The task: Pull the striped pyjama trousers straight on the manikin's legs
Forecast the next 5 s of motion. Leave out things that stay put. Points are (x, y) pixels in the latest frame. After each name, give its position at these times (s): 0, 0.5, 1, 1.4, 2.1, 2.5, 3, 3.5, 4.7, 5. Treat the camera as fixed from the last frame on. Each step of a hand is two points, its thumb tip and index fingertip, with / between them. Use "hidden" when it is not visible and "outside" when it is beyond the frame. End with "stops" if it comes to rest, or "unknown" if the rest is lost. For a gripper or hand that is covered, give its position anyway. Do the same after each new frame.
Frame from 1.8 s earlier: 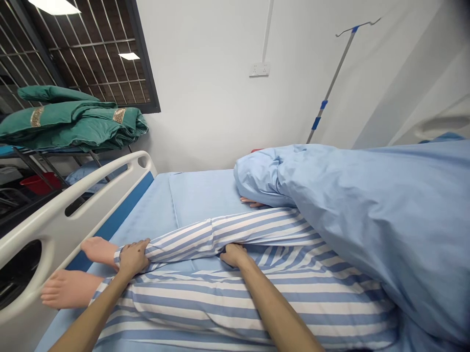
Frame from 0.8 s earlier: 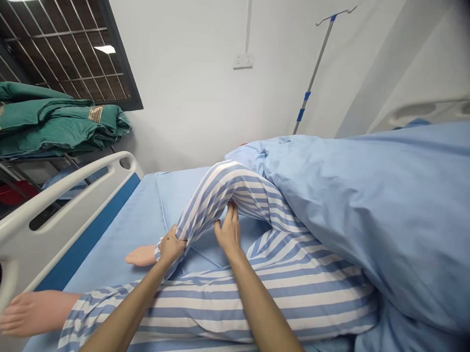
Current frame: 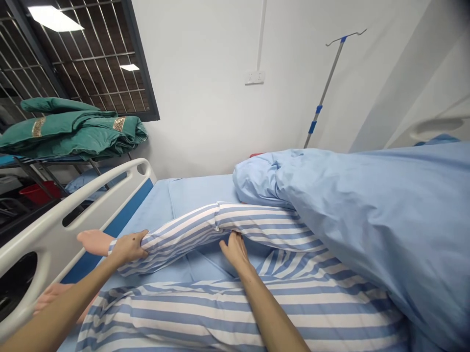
manikin leg in striped pyjama trousers: (217, 220) (215, 230) (211, 234) (208, 241) (205, 245) stops
manikin leg in striped pyjama trousers: (217, 315) (217, 315) (217, 315) (217, 315) (214, 312) (218, 310) (224, 296) (249, 282) (290, 288) (265, 302)
left hand: (143, 253)/(148, 236) (140, 257)/(145, 240) (141, 255)/(144, 244) (141, 257)/(145, 244) (134, 326)/(146, 290) (127, 331)/(145, 299) (107, 314)/(126, 289) (153, 335)/(167, 300) (206, 348)/(205, 313) (172, 350)/(180, 317)
right hand: (224, 241)/(230, 233) (223, 248)/(229, 239) (223, 255)/(231, 246) (225, 264)/(228, 257) (219, 292)/(220, 283) (225, 293)/(223, 291) outside/(235, 339) outside/(246, 328) outside/(286, 324) outside/(256, 344)

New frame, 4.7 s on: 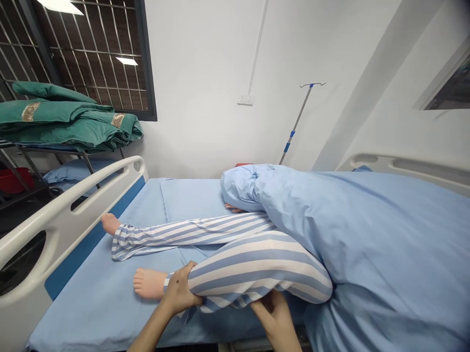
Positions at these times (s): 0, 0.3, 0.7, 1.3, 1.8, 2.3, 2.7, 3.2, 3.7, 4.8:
manikin leg in striped pyjama trousers: (257, 262) (240, 273) (224, 284) (213, 298) (209, 299) (209, 300) (231, 275) (258, 248) (255, 256) (214, 294)
left hand: (197, 298)/(197, 276) (171, 301)/(178, 280) (150, 307)/(158, 284) (130, 318)/(137, 292) (123, 326)/(135, 295) (124, 328)/(136, 295) (151, 312)/(160, 286) (204, 300)/(201, 281) (197, 306)/(195, 284) (126, 324)/(138, 293)
right hand: (250, 291)/(252, 272) (232, 317)/(232, 284) (212, 329)/(211, 294) (199, 331)/(195, 319) (196, 330)/(196, 323) (198, 333)/(200, 330) (228, 332)/(218, 294) (260, 292)/(252, 261) (255, 298)/(253, 270) (191, 323)/(194, 319)

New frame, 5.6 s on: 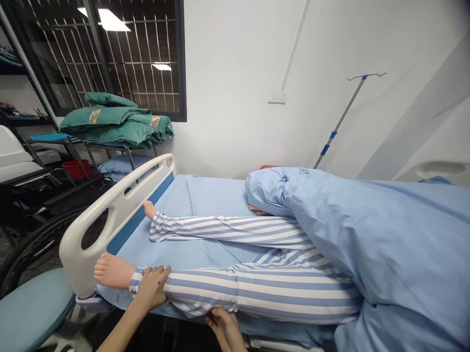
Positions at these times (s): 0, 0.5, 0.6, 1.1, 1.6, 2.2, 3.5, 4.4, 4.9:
manikin leg in striped pyjama trousers: (236, 290) (244, 274) (255, 266) (288, 250) (276, 261) (246, 281) (236, 283) stops
left hand: (160, 295)/(170, 271) (176, 284)/(183, 265) (189, 283)/(194, 264) (231, 284)/(228, 265) (216, 289)/(216, 267) (167, 288)/(174, 271) (157, 273)/(166, 259) (154, 273)/(167, 258) (156, 276)/(167, 260)
right hand: (214, 309)/(216, 307) (233, 303)/(233, 290) (246, 295)/(244, 279) (281, 277)/(278, 258) unknown

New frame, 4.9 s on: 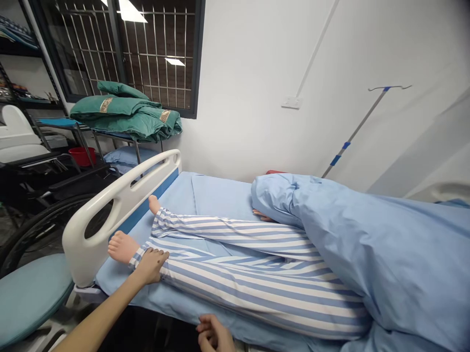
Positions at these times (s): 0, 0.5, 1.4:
manikin leg in striped pyjama trousers: (235, 287) (227, 282) (224, 275)
left hand: (156, 273)/(168, 257) (156, 274)/(167, 259) (173, 281)/(181, 261)
right hand: (198, 336)/(198, 322) (218, 264)/(215, 263) (154, 218)/(162, 200)

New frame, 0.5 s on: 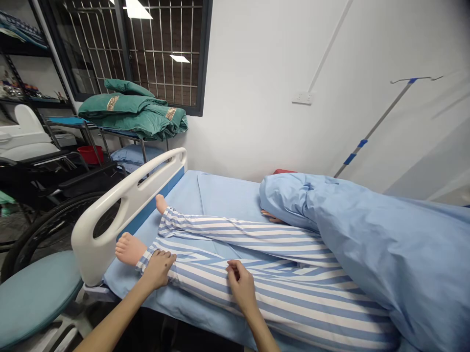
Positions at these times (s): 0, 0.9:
left hand: (164, 275)/(175, 260) (181, 283)/(189, 263)
right hand: (229, 268)/(225, 267) (162, 218)/(170, 199)

